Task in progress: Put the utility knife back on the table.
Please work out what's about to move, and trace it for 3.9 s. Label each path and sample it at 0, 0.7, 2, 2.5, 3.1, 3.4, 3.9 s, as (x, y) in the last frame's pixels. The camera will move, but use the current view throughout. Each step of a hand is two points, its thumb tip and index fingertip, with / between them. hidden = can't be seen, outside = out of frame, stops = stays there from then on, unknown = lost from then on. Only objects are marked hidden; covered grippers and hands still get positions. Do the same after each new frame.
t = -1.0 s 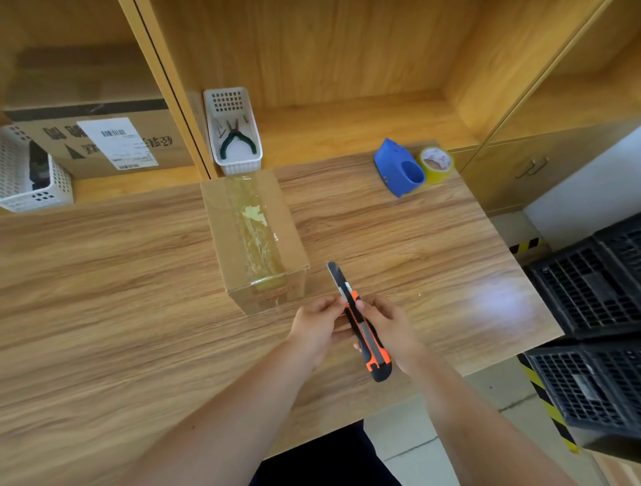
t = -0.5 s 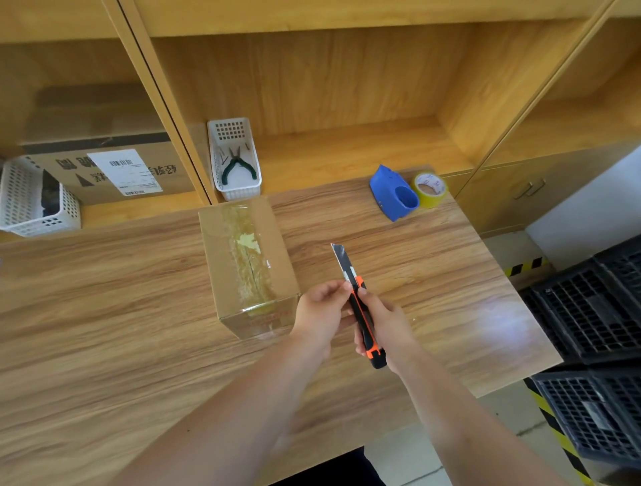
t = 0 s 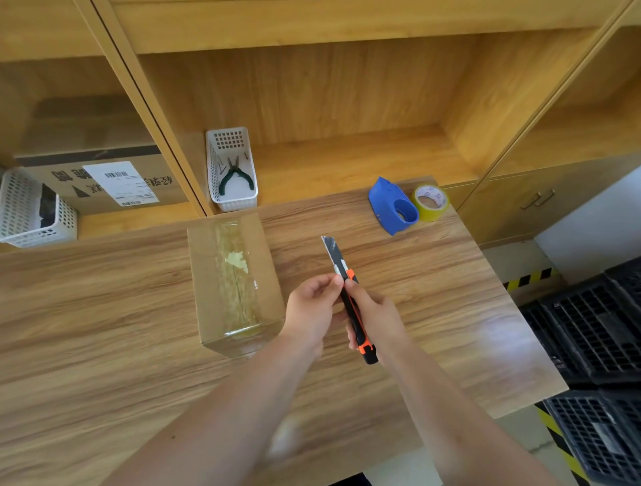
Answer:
orange and black utility knife: (355, 311) (359, 269) (366, 226) (361, 211) (357, 221) (356, 220) (358, 216)
left hand: (338, 279)/(345, 280) (340, 235)/(347, 239) (357, 202)/(357, 207) (355, 195)/(353, 196) (352, 216)/(345, 208) (351, 218)/(343, 211) (355, 221)/(348, 208)
right hand: (345, 283)/(340, 312) (358, 264)/(353, 241) (365, 231)/(359, 217) (369, 232)/(370, 228) (366, 238)/(369, 234) (364, 237)/(370, 231) (367, 230)/(369, 224)

